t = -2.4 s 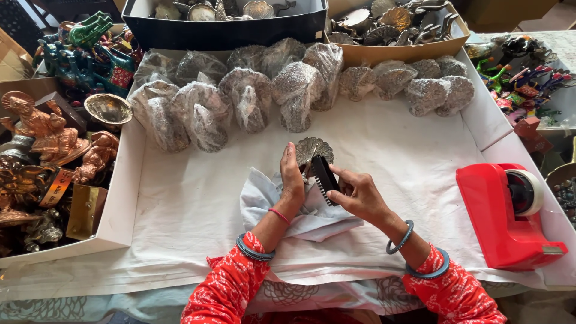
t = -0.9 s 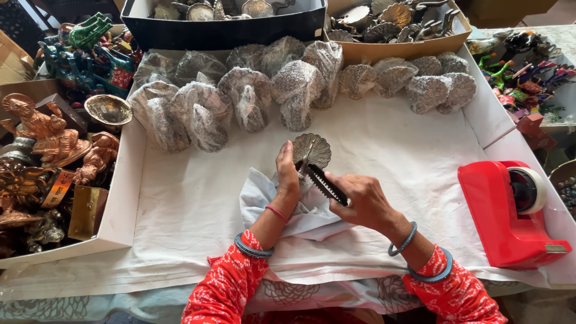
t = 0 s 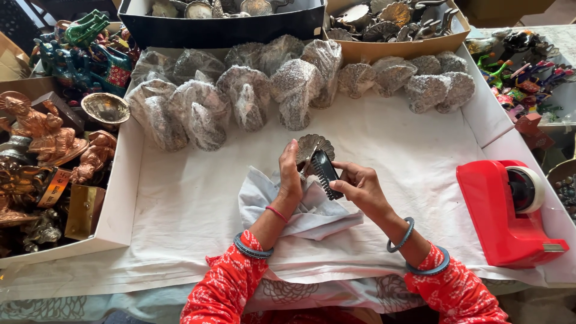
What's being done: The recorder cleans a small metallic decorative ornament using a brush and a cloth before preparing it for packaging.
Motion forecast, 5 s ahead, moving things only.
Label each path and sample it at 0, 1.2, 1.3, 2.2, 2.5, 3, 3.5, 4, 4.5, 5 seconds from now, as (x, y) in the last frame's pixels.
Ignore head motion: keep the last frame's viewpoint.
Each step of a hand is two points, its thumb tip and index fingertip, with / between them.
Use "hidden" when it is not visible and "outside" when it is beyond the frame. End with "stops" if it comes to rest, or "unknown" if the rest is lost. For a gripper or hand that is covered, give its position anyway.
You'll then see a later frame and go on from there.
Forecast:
black brush: (326, 174) (323, 176) (324, 173) (324, 174) (327, 170) (333, 170) (322, 173) (314, 181) (372, 143) (403, 135)
right hand: (332, 184)/(332, 163) (327, 189)/(328, 164) (328, 187)/(330, 162) (329, 187)/(331, 163) (331, 182)/(331, 160) (333, 184)/(336, 159) (327, 187)/(330, 161) (320, 197)/(321, 166) (376, 154)/(382, 139) (310, 215)/(311, 182)

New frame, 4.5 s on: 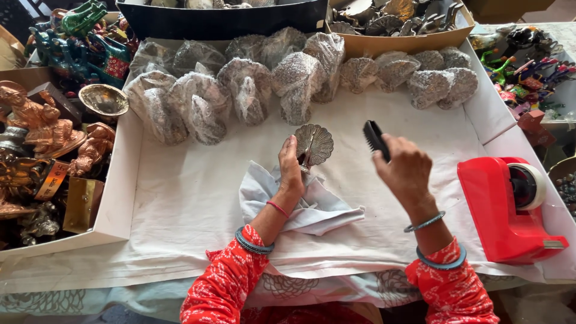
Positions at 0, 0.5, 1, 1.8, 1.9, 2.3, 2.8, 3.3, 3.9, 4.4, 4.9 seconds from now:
metal peacock ornament: (312, 146) (308, 146) (304, 143) (327, 155) (329, 155) (320, 151) (316, 148) (320, 150) stops
black brush: (375, 140) (407, 133) stops
pale blue-white cloth: (309, 208) (306, 207) (312, 195) (347, 161) (349, 160) (334, 167) (328, 180) (331, 170) (331, 178) (345, 166) (338, 173)
left hand: (291, 137)/(304, 134) (287, 135)/(300, 137) (289, 135)/(295, 136) (318, 146)/(328, 151) (320, 147)/(329, 153) (311, 145)/(321, 150) (302, 143)/(313, 143) (306, 144)/(317, 147) (305, 143)/(318, 144) (314, 147)/(326, 148) (312, 144)/(325, 149)
right hand: (378, 151)/(385, 136) (311, 211)/(313, 178) (329, 200)/(330, 189) (344, 168)/(348, 149) (346, 165)/(351, 146) (335, 182)/(332, 166) (329, 194)/(331, 182) (335, 181)/(333, 166) (326, 192)/(332, 176) (349, 166)/(353, 154) (341, 179)/(340, 166)

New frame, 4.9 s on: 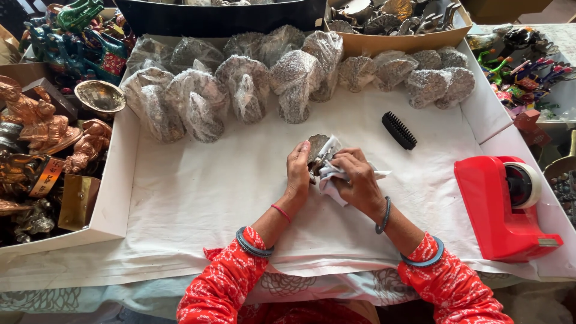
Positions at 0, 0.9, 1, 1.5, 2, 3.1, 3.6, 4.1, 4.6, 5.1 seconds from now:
metal peacock ornament: (316, 150) (319, 156) (321, 156) (318, 151) (327, 155) (337, 155) (332, 155) (329, 154) (317, 160) (331, 174)
pale blue-white cloth: (330, 169) (349, 165) (371, 150) (335, 155) (344, 152) (361, 151) (354, 157) (361, 148) (341, 140) (345, 141)
left hand: (305, 141)/(318, 147) (303, 142)/(315, 146) (303, 142)/(316, 145) (305, 144)/(316, 148) (318, 147)/(331, 150) (314, 141)/(325, 148) (323, 147)/(323, 141) (316, 145)/(316, 144) (310, 142)/(312, 140) (328, 153)/(333, 153)
right hand: (334, 176)/(333, 163) (354, 164)/(354, 154) (373, 148)/(376, 138) (335, 170)/(339, 142) (349, 161)/(346, 140) (364, 151)/(364, 135) (357, 153)/(358, 140) (364, 149)/(367, 135) (340, 164)/(337, 141) (337, 160)/(344, 141)

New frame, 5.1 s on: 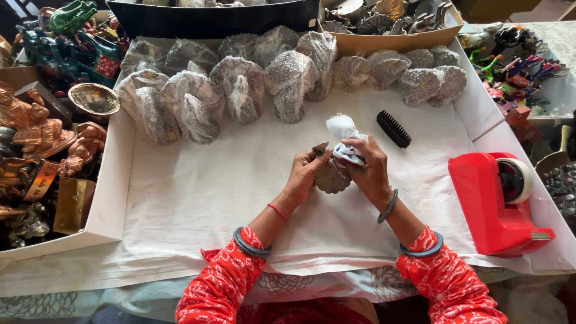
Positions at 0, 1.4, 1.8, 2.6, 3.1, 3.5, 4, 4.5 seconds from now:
metal peacock ornament: (330, 173) (331, 170) (330, 172) (319, 171) (327, 173) (318, 167) (318, 169) (332, 177)
pale blue-white cloth: (345, 140) (360, 151) (351, 148) (333, 151) (341, 141) (335, 150) (335, 150) (349, 137)
left hand: (327, 151)/(332, 151) (323, 150)/(328, 147) (324, 152)/(332, 150) (316, 143)/(322, 145) (325, 148)/(332, 148) (317, 142)/(323, 147) (318, 143)/(324, 148) (333, 156)/(340, 158)
right hand: (336, 159)/(344, 140) (371, 148)/(362, 136) (360, 151)/(360, 142) (340, 174)/(332, 162) (344, 166)/(337, 151) (338, 173)/(332, 160) (337, 173)/(329, 159) (349, 158)/(345, 141)

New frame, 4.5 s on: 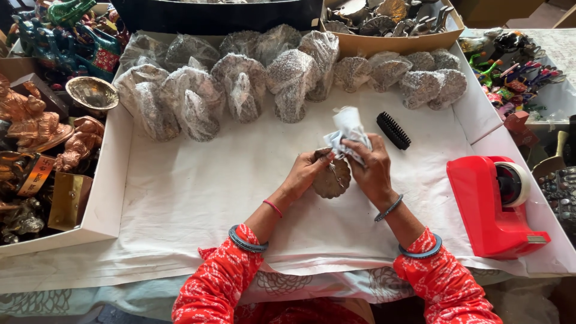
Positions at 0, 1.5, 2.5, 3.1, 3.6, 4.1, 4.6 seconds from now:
metal peacock ornament: (330, 176) (299, 145) (308, 145) (314, 146) (316, 132) (324, 140) (325, 151)
pale blue-white cloth: (347, 136) (322, 153) (318, 172) (339, 145) (325, 159) (349, 148) (353, 149)
left hand: (331, 155)/(338, 157) (300, 138)/(305, 141) (295, 136)/(300, 138) (307, 138)/(317, 141) (304, 140)/(310, 135) (327, 147)/(326, 131) (314, 140)/(331, 145)
right hand: (347, 156)/(344, 139) (320, 178)/(316, 159) (330, 188)/(324, 179) (335, 168)/(334, 153) (332, 177)/(323, 163) (350, 150)/(351, 139) (361, 151)/(359, 136)

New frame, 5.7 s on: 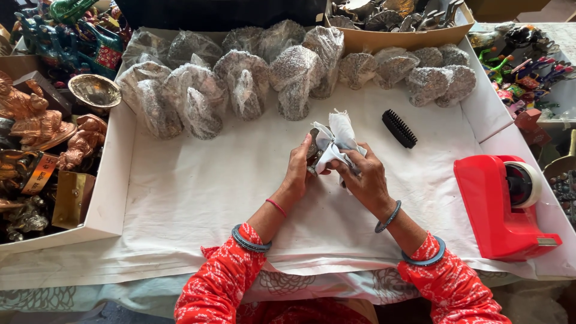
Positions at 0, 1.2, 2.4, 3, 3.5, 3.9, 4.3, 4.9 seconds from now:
metal peacock ornament: (314, 151) (314, 155) (316, 144) (328, 132) (321, 141) stops
pale blue-white cloth: (336, 144) (336, 148) (340, 144) (335, 155) (343, 150) (335, 159) (333, 157) (336, 166)
left hand: (307, 135)/(327, 144) (308, 135)/(328, 144) (307, 136)/(322, 133) (321, 143)/(324, 124) (307, 139)/(321, 133) (313, 139)/(317, 121) (303, 140)/(317, 134) (314, 141)/(324, 136)
right hand: (331, 164)/(339, 152) (334, 165)/(337, 153) (338, 169)/(331, 155) (332, 174)/(325, 162) (334, 164)/(333, 147) (326, 180)/(320, 163) (330, 180)/(322, 166) (333, 173)/(329, 166)

